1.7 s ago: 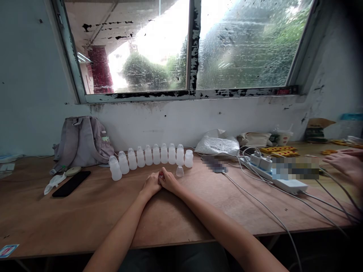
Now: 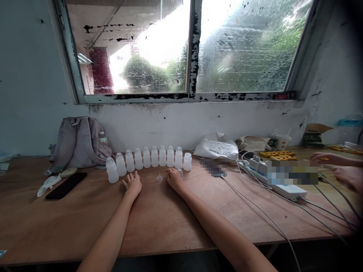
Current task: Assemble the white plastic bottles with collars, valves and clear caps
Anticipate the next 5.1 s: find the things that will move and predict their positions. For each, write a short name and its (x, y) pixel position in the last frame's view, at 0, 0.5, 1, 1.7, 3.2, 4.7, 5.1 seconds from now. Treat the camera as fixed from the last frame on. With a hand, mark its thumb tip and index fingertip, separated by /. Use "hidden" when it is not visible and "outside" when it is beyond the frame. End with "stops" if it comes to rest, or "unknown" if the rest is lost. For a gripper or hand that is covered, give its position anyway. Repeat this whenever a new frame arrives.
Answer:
white plastic bottle: (179, 159) (179, 159) (179, 159) (176, 158) (163, 184) (146, 173) (150, 174)
white collar ring: hidden hidden hidden hidden (170, 171) (142, 165) (148, 165)
clear dome cap: (180, 174) (184, 174) hidden hidden hidden hidden (187, 176)
clear dome cap: hidden hidden hidden hidden (172, 167) (181, 171) (181, 174)
left hand: (137, 178)/(137, 173) (135, 182)/(136, 173) (140, 179)/(136, 175) (148, 174)/(147, 167) (163, 176)/(173, 182) (146, 167)/(149, 168) (151, 167)/(154, 171)
right hand: (170, 174)/(166, 171) (173, 172)/(171, 171) (182, 171)/(182, 170) (175, 157)/(176, 152) (171, 161)/(169, 163) (180, 171)/(178, 168) (180, 174)/(179, 171)

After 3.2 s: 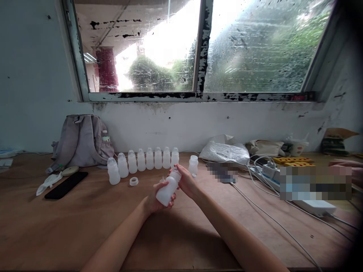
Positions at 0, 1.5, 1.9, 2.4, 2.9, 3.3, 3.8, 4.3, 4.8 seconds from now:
white plastic bottle: (167, 190) (148, 176) (153, 177) (168, 183) (166, 193) (163, 186) (166, 190) (160, 176) (165, 176)
white collar ring: (175, 176) (145, 167) (151, 167) (172, 177) (172, 178) (168, 172) (173, 177) (174, 186) (169, 195)
clear dome cap: (178, 172) (186, 175) (186, 179) stops
clear silicone nipple valve: hidden hidden hidden hidden hidden (171, 167) (176, 171) (173, 181) (169, 191)
left hand: (168, 180)/(178, 188) (149, 169)/(152, 171) (154, 170)/(157, 174) (173, 189)/(168, 179) (165, 182)/(176, 192) (164, 180)/(174, 186) (167, 185)/(176, 188) (162, 177)/(165, 175) (169, 183)/(164, 172)
right hand: (177, 165)/(174, 167) (185, 175)/(183, 171) (186, 179)/(184, 175) (170, 176)/(168, 171) (174, 176)/(167, 174) (178, 167)/(173, 171) (178, 168)/(175, 169) (175, 177)/(173, 178) (172, 169)/(170, 166)

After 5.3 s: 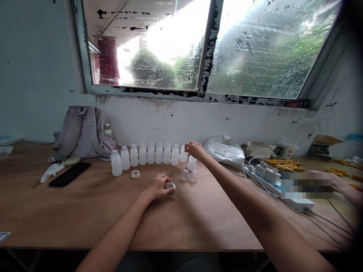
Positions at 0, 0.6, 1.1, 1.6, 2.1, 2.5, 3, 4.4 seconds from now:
white collar ring: (170, 187) (170, 187) (164, 175) (164, 176) (156, 175) hidden hidden hidden
left hand: (175, 190)/(172, 184) (173, 187)/(171, 184) (163, 173)/(164, 173) (161, 172)/(163, 172) (156, 176)/(157, 172) (158, 176)/(159, 170) (164, 178)/(166, 175) (147, 172)/(143, 166)
right hand: (186, 149)/(185, 150) (187, 154)/(186, 154) (170, 163)/(168, 163) (164, 179)/(162, 171) (169, 177)/(168, 169) (168, 176)/(169, 169) (167, 176)/(168, 172) (172, 154)/(174, 148)

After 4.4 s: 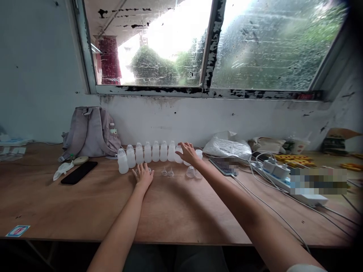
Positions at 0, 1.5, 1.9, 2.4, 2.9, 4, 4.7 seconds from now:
white plastic bottle: (179, 155) (174, 180) (179, 171) (169, 170) (170, 171) (169, 180) (169, 183)
clear silicone nipple valve: hidden hidden hidden (176, 163) (177, 165) hidden (181, 171)
left hand: (153, 170)/(148, 165) (175, 169)/(182, 180) (183, 179)/(178, 169) (173, 176)/(169, 164) (173, 176)/(169, 165) (174, 173)/(177, 179) (173, 175)/(178, 183)
right hand: (177, 151)/(178, 146) (183, 160)/(180, 162) (185, 159)/(182, 158) (187, 160)/(188, 155) (183, 170)/(181, 166) (179, 169)/(175, 165) (182, 166)/(181, 164)

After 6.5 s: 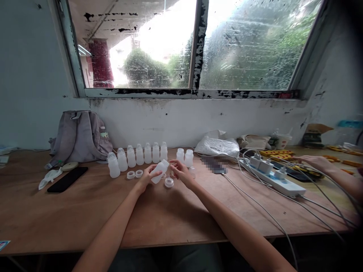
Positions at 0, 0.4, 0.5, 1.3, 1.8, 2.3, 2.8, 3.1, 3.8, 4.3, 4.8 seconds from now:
white plastic bottle: (159, 172) (166, 163) (173, 155) stops
white collar ring: (169, 183) (169, 183) (169, 183) (167, 182) (156, 170) (161, 176) (161, 176) (157, 172) (148, 172) stops
clear silicone nipple valve: (169, 179) (169, 179) (169, 179) (167, 179) (158, 169) (163, 174) (164, 175) (165, 175) (169, 173) stops
left hand: (161, 171)/(161, 166) (160, 168)/(153, 160) (161, 169)/(158, 164) (171, 184)/(168, 178) (157, 173)/(157, 165) (162, 178)/(164, 172) (160, 179)/(164, 173) (157, 175)/(159, 168) (148, 173)/(146, 169) (151, 175)/(149, 169) (150, 175)/(147, 169)
right hand: (171, 166)/(169, 164) (174, 161)/(176, 162) (178, 155)/(177, 155) (173, 150)/(172, 149) (163, 169)/(159, 165) (165, 178)/(163, 173) (166, 180)/(163, 175) (165, 179)/(163, 174) (171, 174)/(168, 170) (170, 173)/(168, 170) (169, 172)/(166, 170)

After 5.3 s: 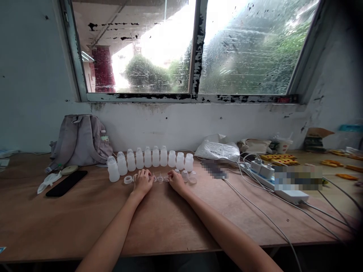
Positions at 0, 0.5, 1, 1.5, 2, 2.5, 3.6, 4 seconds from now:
white plastic bottle: (163, 156) (163, 156) (163, 156) (163, 156) (163, 156) (163, 156) (164, 159) (165, 176)
left hand: (154, 177)/(151, 175) (164, 183)/(164, 183) (164, 184)/(165, 182) (163, 185)/(164, 182) (163, 184)/(162, 181) (163, 184)/(162, 182) (160, 176)/(159, 165) (161, 182)/(160, 172)
right hand: (171, 176)/(168, 174) (167, 181)/(165, 181) (168, 181)/(165, 181) (167, 181)/(165, 181) (168, 181)/(166, 182) (168, 181)/(165, 180) (165, 155)/(165, 149) (174, 167)/(173, 171)

